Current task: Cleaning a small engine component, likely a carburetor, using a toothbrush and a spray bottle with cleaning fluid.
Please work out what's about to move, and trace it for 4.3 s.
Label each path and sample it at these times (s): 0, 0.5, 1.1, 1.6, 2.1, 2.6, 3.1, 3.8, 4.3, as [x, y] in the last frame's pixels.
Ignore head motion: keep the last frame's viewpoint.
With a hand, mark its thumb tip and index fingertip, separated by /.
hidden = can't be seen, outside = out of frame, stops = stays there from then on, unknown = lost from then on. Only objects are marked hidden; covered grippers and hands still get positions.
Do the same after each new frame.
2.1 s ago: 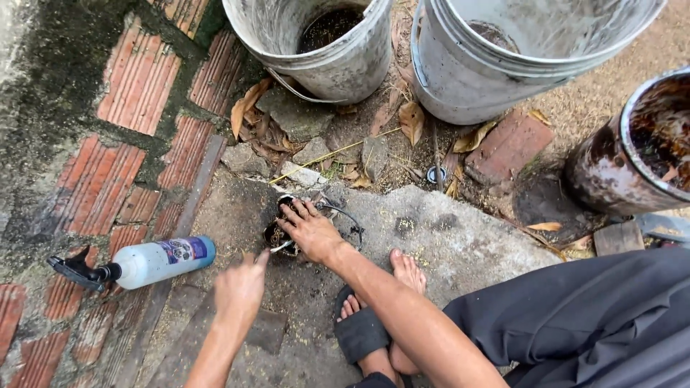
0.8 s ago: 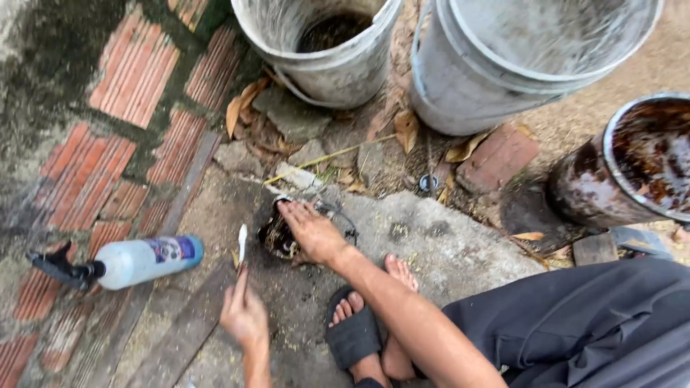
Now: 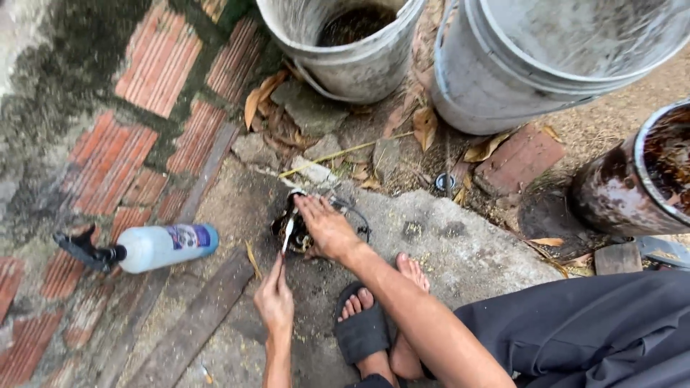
white toothbrush: [285, 245] [294, 244] [294, 255] [297, 245] [292, 243] [306, 235] [304, 253] [301, 237] [302, 239]
left hand: [284, 270]/[280, 255] [293, 274]/[290, 258] [286, 275]/[289, 259] [289, 270]/[296, 252] [286, 267]/[293, 249] [300, 260]/[300, 244] [298, 272]/[300, 255] [302, 269]/[297, 252] [298, 263]/[297, 247]
right hand: [305, 262]/[297, 198] [308, 259]/[296, 198] [323, 240]/[329, 227] [319, 241]/[321, 233] [314, 231]/[319, 216] [308, 245]/[324, 224] [308, 248]/[319, 220] [308, 245]/[317, 218] [306, 246]/[315, 213]

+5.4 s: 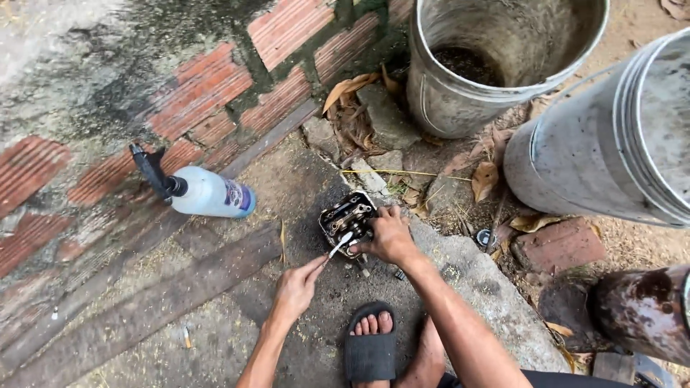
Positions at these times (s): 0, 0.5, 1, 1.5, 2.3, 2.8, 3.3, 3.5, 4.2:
white toothbrush: [334, 250] [350, 235] [333, 254] [337, 245] [336, 251] [335, 249] [347, 238] [333, 248] [327, 247]
left hand: [320, 272]/[328, 261] [334, 261]/[345, 247] [319, 272]/[324, 256] [323, 269]/[330, 257] [321, 274]/[331, 262] [320, 271]/[333, 258] [327, 265]/[339, 251] [313, 276]/[324, 265] [309, 285]/[320, 264]

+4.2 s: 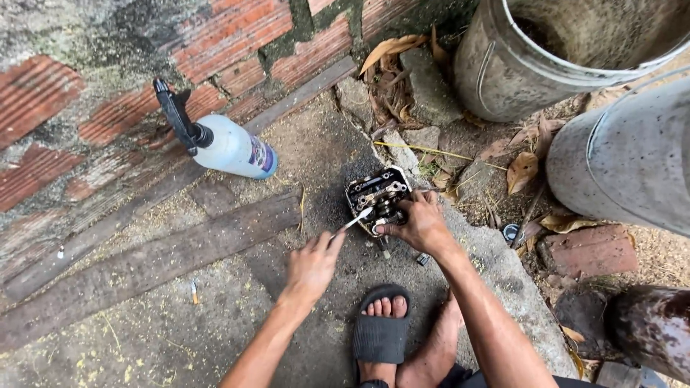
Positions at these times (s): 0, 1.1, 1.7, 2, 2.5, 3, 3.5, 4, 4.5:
white toothbrush: [349, 224] [347, 225] [349, 226] [353, 237] [351, 222] [343, 212] [345, 218] [342, 215] [331, 207]
left hand: [327, 261]/[340, 240] [344, 257]/[343, 232] [349, 257]/[347, 237] [354, 263]/[349, 241] [358, 257]/[353, 235] [343, 249]/[344, 227] [346, 248]/[345, 232] [330, 240]/[335, 224] [310, 231]/[318, 213]
right hand: [375, 233]/[395, 215] [376, 232]/[398, 214] [377, 233]/[398, 211] [377, 233]/[397, 202] [376, 234]/[397, 214] [376, 234]/[396, 215] [376, 235]/[395, 206] [366, 249]/[421, 222] [368, 234]/[423, 211]

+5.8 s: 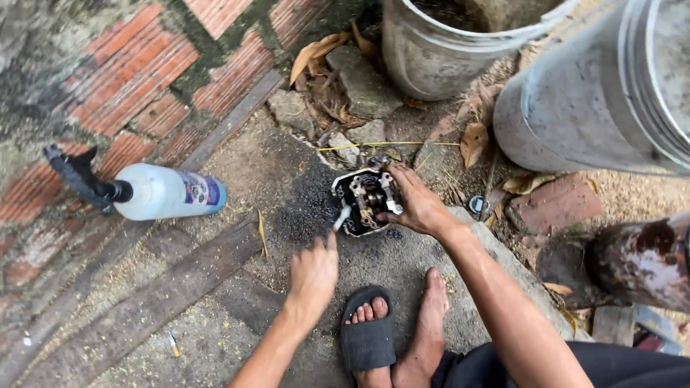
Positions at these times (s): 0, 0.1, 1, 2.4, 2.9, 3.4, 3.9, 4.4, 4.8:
white toothbrush: [336, 226] [335, 207] [336, 200] [334, 247] [336, 254] [347, 278] [356, 278] [350, 279] [350, 272]
greasy metal engine part: [367, 200] [367, 203] [375, 202] [366, 208] [374, 221] [388, 240] [398, 258] [397, 250] [392, 241]
left hand: [324, 256]/[329, 237] [323, 241]/[328, 222] [328, 232]/[328, 218] [322, 283]/[326, 259] [328, 290]/[331, 264] [341, 306]/[341, 287] [358, 299]/[355, 291] [345, 309]/[348, 287] [345, 306]/[346, 281]
right hand: [379, 225]/[386, 171] [378, 226]/[385, 170] [385, 223]/[389, 165] [378, 235]/[383, 184] [378, 249]/[389, 216] [382, 263]/[412, 245] [403, 297]/[414, 282] [404, 282]/[412, 264] [407, 270]/[419, 246]

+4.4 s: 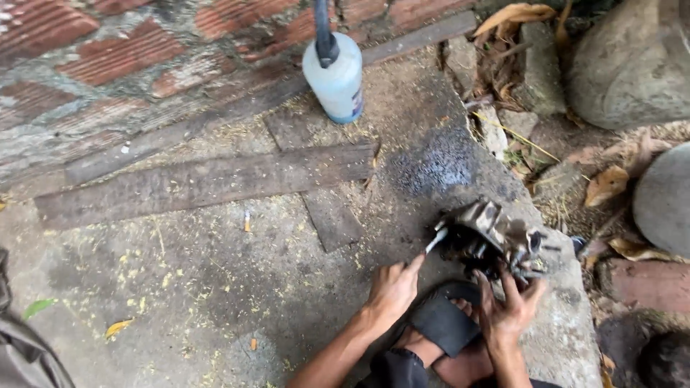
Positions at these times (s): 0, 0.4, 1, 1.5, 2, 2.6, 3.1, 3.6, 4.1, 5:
white toothbrush: [430, 246] [437, 240] [427, 238] [432, 244] [440, 235] [431, 236] [434, 234] [425, 258] [437, 250] [474, 231]
greasy metal engine part: [488, 244] [485, 234] [486, 239] [487, 243] [492, 246] [485, 241] [487, 238] [486, 245] [474, 244] [512, 218]
left hand: [413, 269]/[424, 252] [416, 267]/[426, 245] [408, 268]/[419, 245] [413, 271]/[426, 252] [426, 257]/[438, 251] [422, 265]/[427, 244] [414, 266]/[425, 245] [410, 274]/[418, 264] [428, 263]/[435, 254] [447, 264]/[462, 233]
right hand: [478, 276]/[499, 263] [485, 266]/[511, 250] [469, 280]/[490, 265] [470, 281]/[488, 268] [474, 280]/[495, 285] [470, 280]/[493, 297] [472, 279]/[490, 288] [484, 292]/[498, 283] [451, 247]/[466, 200] [516, 227]/[543, 206]

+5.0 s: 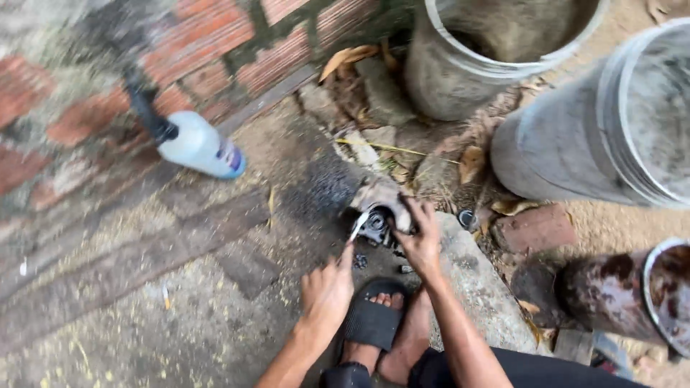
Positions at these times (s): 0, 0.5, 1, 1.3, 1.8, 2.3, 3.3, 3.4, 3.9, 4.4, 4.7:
white toothbrush: [354, 234] [364, 223] [375, 223] [378, 220] [364, 211] [349, 217] [305, 153] hidden hidden hidden hidden
greasy metal engine part: [379, 213] [385, 214] [383, 214] [382, 211] [375, 203] [370, 203] [343, 156] [343, 156] hidden hidden hidden
left hand: [348, 270]/[352, 239] [342, 261]/[352, 232] [341, 235]/[357, 225] [343, 236]/[359, 226] [354, 227]/[357, 217] [332, 235]/[344, 226] [362, 55]/[343, 35] outside outside stops
right hand: [391, 219]/[404, 196] [389, 228]/[407, 200] [389, 236]/[403, 199] [387, 235]/[401, 197] [387, 208]/[399, 174] [386, 205]/[397, 174] [474, 4]/[443, 49] outside/[480, 15] [437, 90]/[434, 93] [424, 103]/[429, 107] [440, 108]/[439, 104]

